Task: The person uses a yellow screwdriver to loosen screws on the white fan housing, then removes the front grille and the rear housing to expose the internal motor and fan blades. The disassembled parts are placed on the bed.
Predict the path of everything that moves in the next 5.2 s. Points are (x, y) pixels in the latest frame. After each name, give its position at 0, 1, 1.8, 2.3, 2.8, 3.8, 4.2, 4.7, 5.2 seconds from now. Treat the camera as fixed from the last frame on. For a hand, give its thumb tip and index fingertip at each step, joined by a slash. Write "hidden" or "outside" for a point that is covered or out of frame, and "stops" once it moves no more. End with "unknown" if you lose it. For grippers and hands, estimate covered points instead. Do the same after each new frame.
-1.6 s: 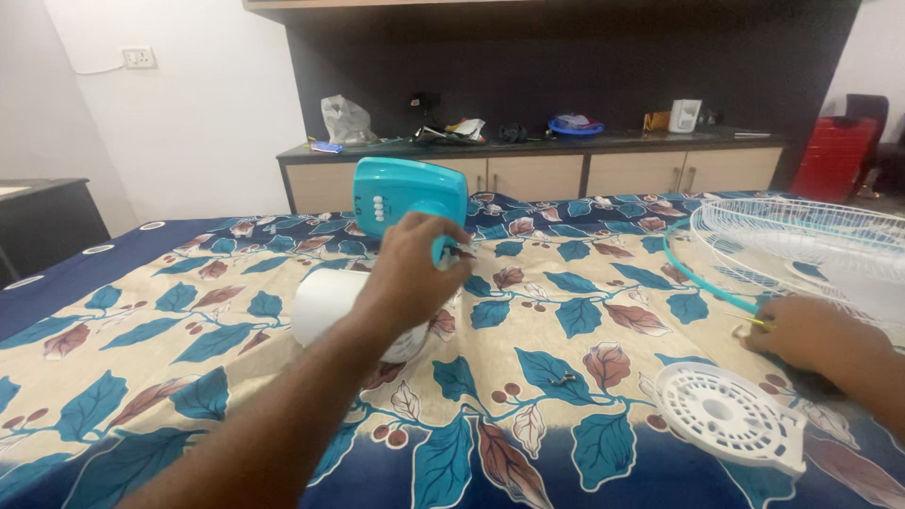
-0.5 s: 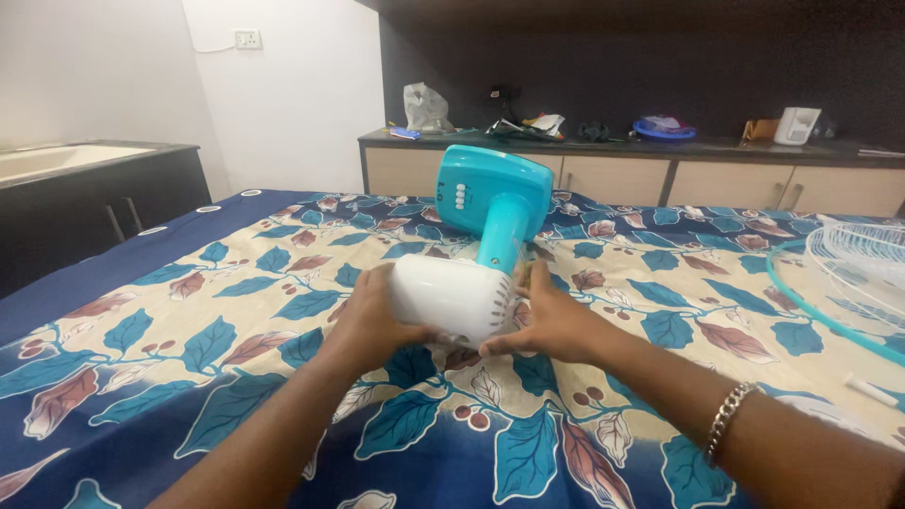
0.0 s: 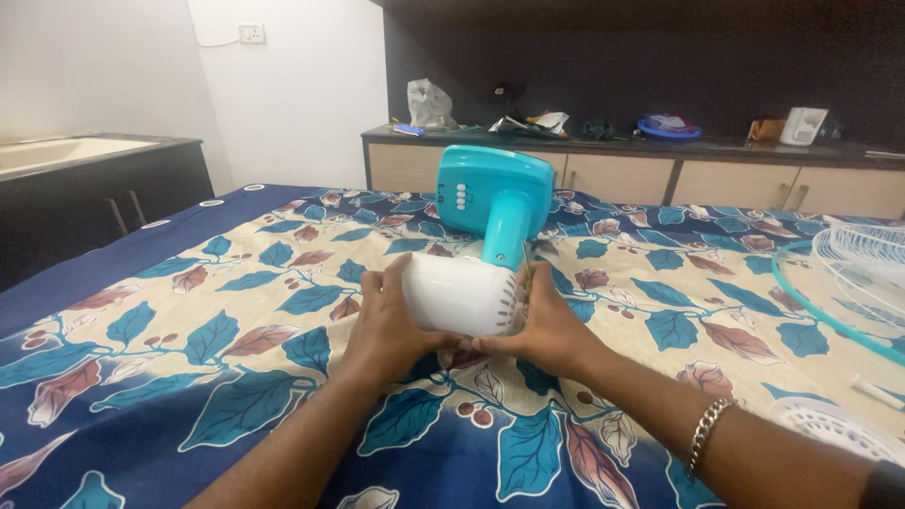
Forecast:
teal table fan body with motor: (509, 223) (511, 198) (512, 233) stops
white vented motor housing: (461, 297) (504, 276) (642, 256) (691, 247) (718, 272) (826, 281) (804, 303) (804, 291) (804, 291)
yellow screwdriver: (527, 270) (595, 209) (706, 311) (741, 318) (792, 317) (896, 196) (867, 222) (636, 273) (541, 314)
left hand: (457, 345)/(404, 254) (473, 374)/(444, 260) (371, 300)/(369, 322) (617, 309)/(539, 204) (715, 350)/(648, 204) (498, 280)/(477, 224) (438, 289)/(417, 263) (380, 325)/(372, 317) (387, 319)/(385, 306)
right hand: (475, 347)/(517, 280) (527, 270)/(585, 217) (712, 225)/(677, 257) (761, 218)/(679, 240) (795, 249)/(766, 280) (816, 249)/(897, 216) (782, 258)/(863, 240) (608, 284)/(625, 293) (531, 320)/(532, 316)

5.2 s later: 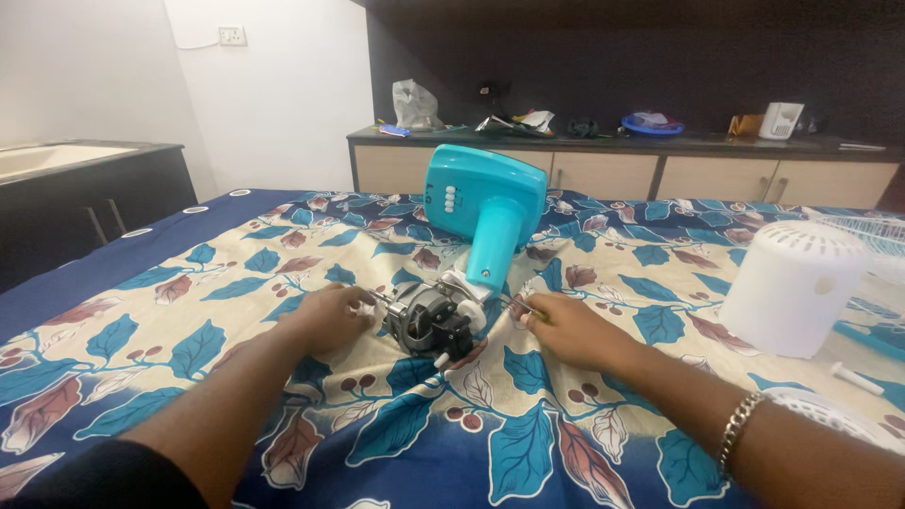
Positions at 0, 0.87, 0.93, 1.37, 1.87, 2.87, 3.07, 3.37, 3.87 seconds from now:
teal table fan body with motor: (496, 235) (496, 235) (496, 235) (496, 235) (470, 218) (330, 110) (304, 110) (289, 121) (299, 166)
yellow screwdriver: (529, 310) (584, 252) (618, 206) hidden hidden (452, 356) (407, 381) (379, 367) (532, 252)
left hand: (375, 319)/(372, 306) (368, 300)/(361, 296) (368, 293)/(362, 291) (457, 250)/(440, 243) (481, 237)/(462, 247) (361, 100)/(359, 119) (338, 96)/(328, 114) (322, 104)/(313, 127) (320, 148)/(339, 162)
right hand: (519, 315)/(520, 311) (576, 192)/(549, 229) (624, 134)/(585, 180) (807, 29)/(745, 80) (807, 70)/(770, 103) (442, 362)/(418, 330) (405, 387)/(383, 366) (368, 374)/(352, 357) (472, 272)/(518, 225)

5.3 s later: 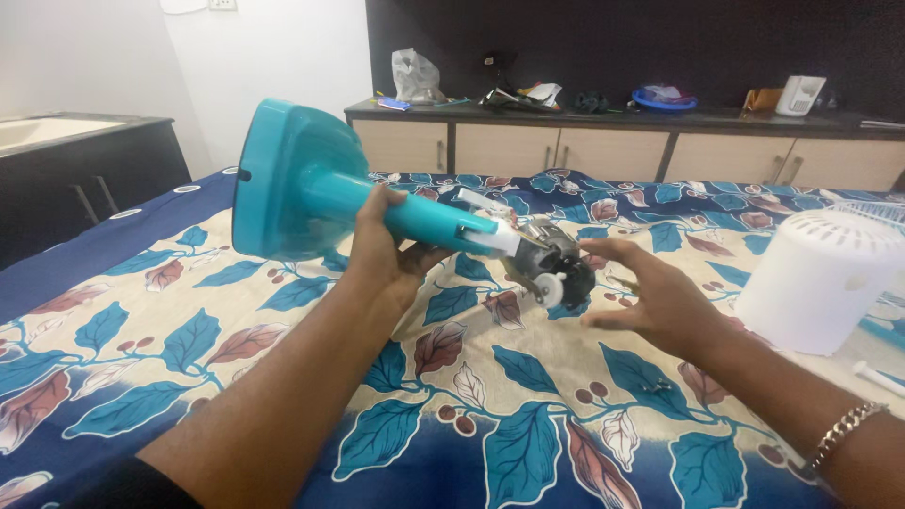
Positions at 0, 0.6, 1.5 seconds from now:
teal table fan body with motor: (379, 209) (376, 232) (374, 266)
yellow screwdriver: (628, 286) (593, 273) (598, 277)
left hand: (397, 194)/(412, 201) (388, 253)/(408, 207) (388, 277)/(376, 309)
right hand: (582, 317)/(591, 242) (554, 282)/(554, 280) (554, 284)/(552, 277)

